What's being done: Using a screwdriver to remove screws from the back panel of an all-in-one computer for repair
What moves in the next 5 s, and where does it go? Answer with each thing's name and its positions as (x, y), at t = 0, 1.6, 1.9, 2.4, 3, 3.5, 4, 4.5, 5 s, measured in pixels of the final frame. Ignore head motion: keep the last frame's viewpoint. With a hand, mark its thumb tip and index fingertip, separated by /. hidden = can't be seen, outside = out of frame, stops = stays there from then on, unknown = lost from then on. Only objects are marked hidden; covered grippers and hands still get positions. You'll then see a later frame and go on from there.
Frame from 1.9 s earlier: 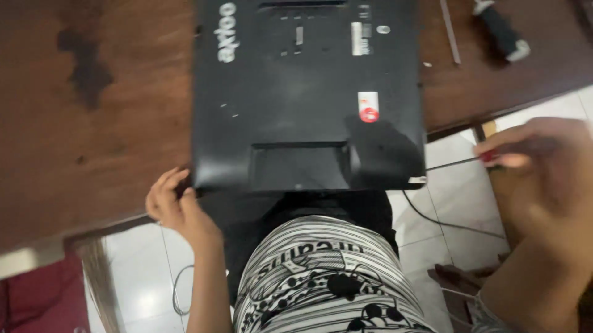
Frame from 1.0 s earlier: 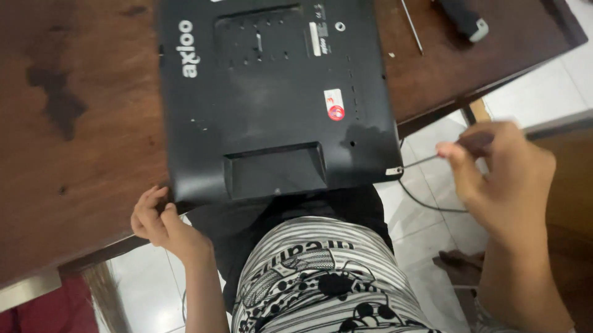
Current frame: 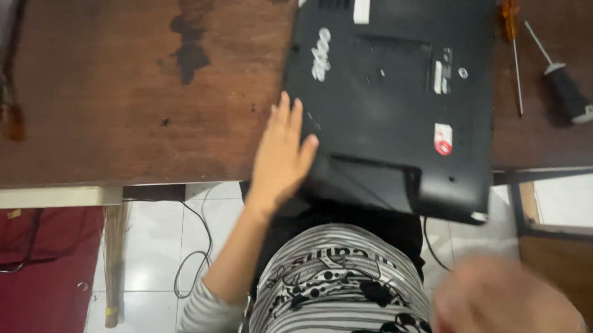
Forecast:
black Axioo all-in-one computer: (389, 83) hidden (394, 129) (379, 132) (380, 123) (383, 118) (393, 118) stops
screwdriver with clear and red handle: hidden (200, 119) (201, 115) (245, 109) (345, 88) (336, 93) (325, 113) (316, 123) (314, 125)
small dark screw: hidden hidden (159, 118) (183, 122) (288, 148) (288, 153) (285, 152) (284, 146) (285, 146)

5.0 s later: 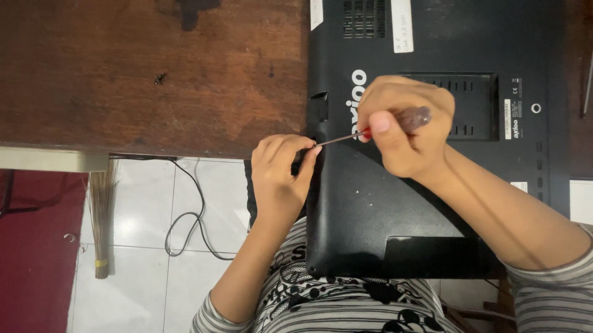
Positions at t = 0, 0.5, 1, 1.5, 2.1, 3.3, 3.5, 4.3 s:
screwdriver with clear and red handle: (368, 132) (351, 124) (334, 116) (330, 118) (331, 118) (332, 124) (328, 122) (321, 130)
left hand: (315, 145)/(311, 146) (303, 143)/(313, 136) (302, 145)/(311, 135) (303, 146)/(312, 136) (297, 143)/(306, 138) (315, 138)/(311, 139) stops
right hand: (374, 111)/(362, 133) (339, 127)/(349, 126) (314, 124)/(332, 122) (310, 135)/(335, 141) (310, 134)/(326, 139) (315, 137)/(322, 145) (315, 135)/(325, 146) (309, 138)/(319, 137)

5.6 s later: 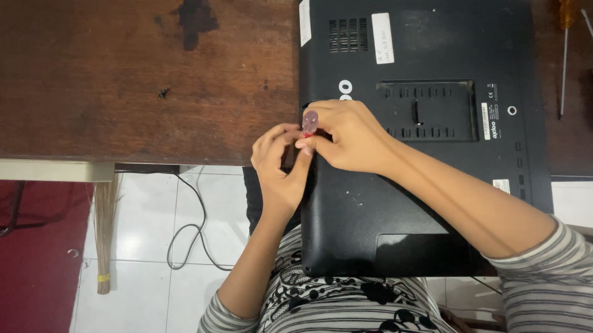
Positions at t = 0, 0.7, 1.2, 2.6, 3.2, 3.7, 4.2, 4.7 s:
screwdriver with clear and red handle: (308, 132) (313, 133) (317, 133) hidden (314, 133) (313, 125) (314, 119) hidden
left hand: (310, 143)/(308, 140) (307, 142)/(310, 144) (310, 144)/(315, 144) (311, 149)/(311, 140) (303, 157)/(307, 136) (308, 145)/(312, 142) (302, 156)/(308, 133) (312, 147)/(313, 144)
right hand: (301, 139)/(306, 137) (336, 119)/(310, 130) (327, 144)/(322, 132) (327, 132)/(339, 135) (342, 130)/(327, 135) (334, 128)/(300, 87) (307, 108)/(337, 110) (325, 149)/(328, 145)

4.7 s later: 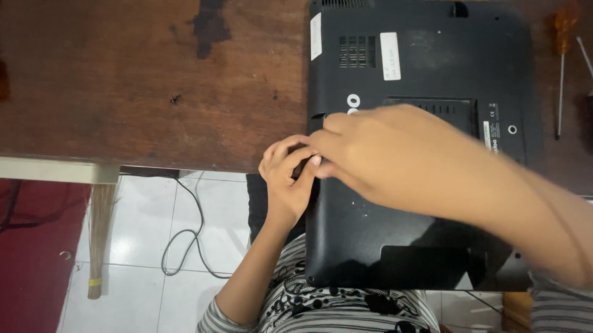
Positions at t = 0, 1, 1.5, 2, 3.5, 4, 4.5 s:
black Axioo all-in-one computer: (425, 135) (425, 135) (425, 135) (427, 145) hidden (368, 141) (368, 141)
screwdriver with clear and red handle: hidden hidden (351, 135) (479, 198) (185, 77) (186, 82) (192, 75)
left hand: (318, 157)/(320, 154) (305, 171)/(313, 140) (313, 161)/(312, 132) (323, 156)/(320, 140) unknown
right hand: (334, 161)/(338, 156) (330, 135)/(335, 132) (360, 135)/(391, 136) (492, 220)/(497, 201) (181, 85)/(189, 70) (185, 83)/(190, 76) (198, 67)/(197, 63)

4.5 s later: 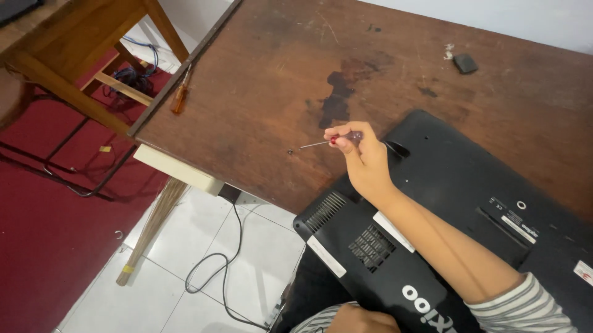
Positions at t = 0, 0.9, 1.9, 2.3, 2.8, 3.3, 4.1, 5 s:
screwdriver with clear and red handle: (334, 141) (352, 145) (360, 195) (351, 202) (309, 198) (296, 199) (291, 196) (296, 211)
small dark screw: (300, 148) (319, 156) (296, 216) (292, 220) (290, 219) (291, 221) hidden hidden
left hand: (390, 332)/outside (368, 278)/(380, 295) (302, 227)/(296, 217) (298, 223)/(295, 220) (295, 220)/(299, 218) (283, 229)/(299, 220) (287, 228)/(299, 220) (298, 220)/(299, 216)
right hand: (342, 137)/(340, 134) (359, 140)/(356, 136) (382, 190)/(383, 182) (369, 198)/(375, 190) (312, 192)/(319, 181) (289, 189)/(298, 184) (304, 203)/(282, 200) (291, 215)/(296, 219)

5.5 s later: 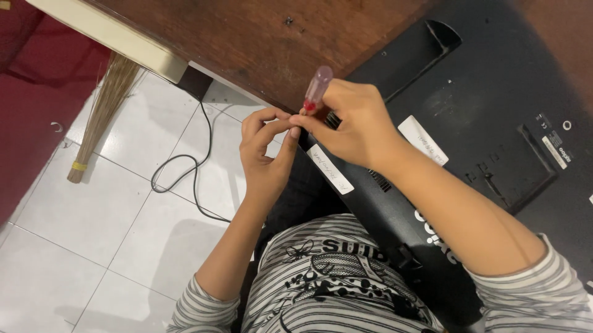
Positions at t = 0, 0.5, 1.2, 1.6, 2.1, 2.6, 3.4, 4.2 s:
screwdriver with clear and red handle: (309, 105) (298, 100) (302, 94) (306, 98) (295, 93) (293, 108) (296, 107) (308, 109)
left hand: (299, 126)/(301, 123) (296, 126)/(299, 122) (295, 124)/(300, 121) (284, 128)/(288, 113) (296, 124)/(295, 121) (300, 126)/(294, 122) (299, 127)/(295, 118) (282, 123)/(292, 115)
right hand: (294, 116)/(307, 113) (291, 115)/(295, 115) (289, 122)/(294, 113) (287, 124)/(296, 119) (282, 122)/(289, 114) (286, 119)/(301, 120) (290, 120)/(303, 122) (289, 120)/(307, 123)

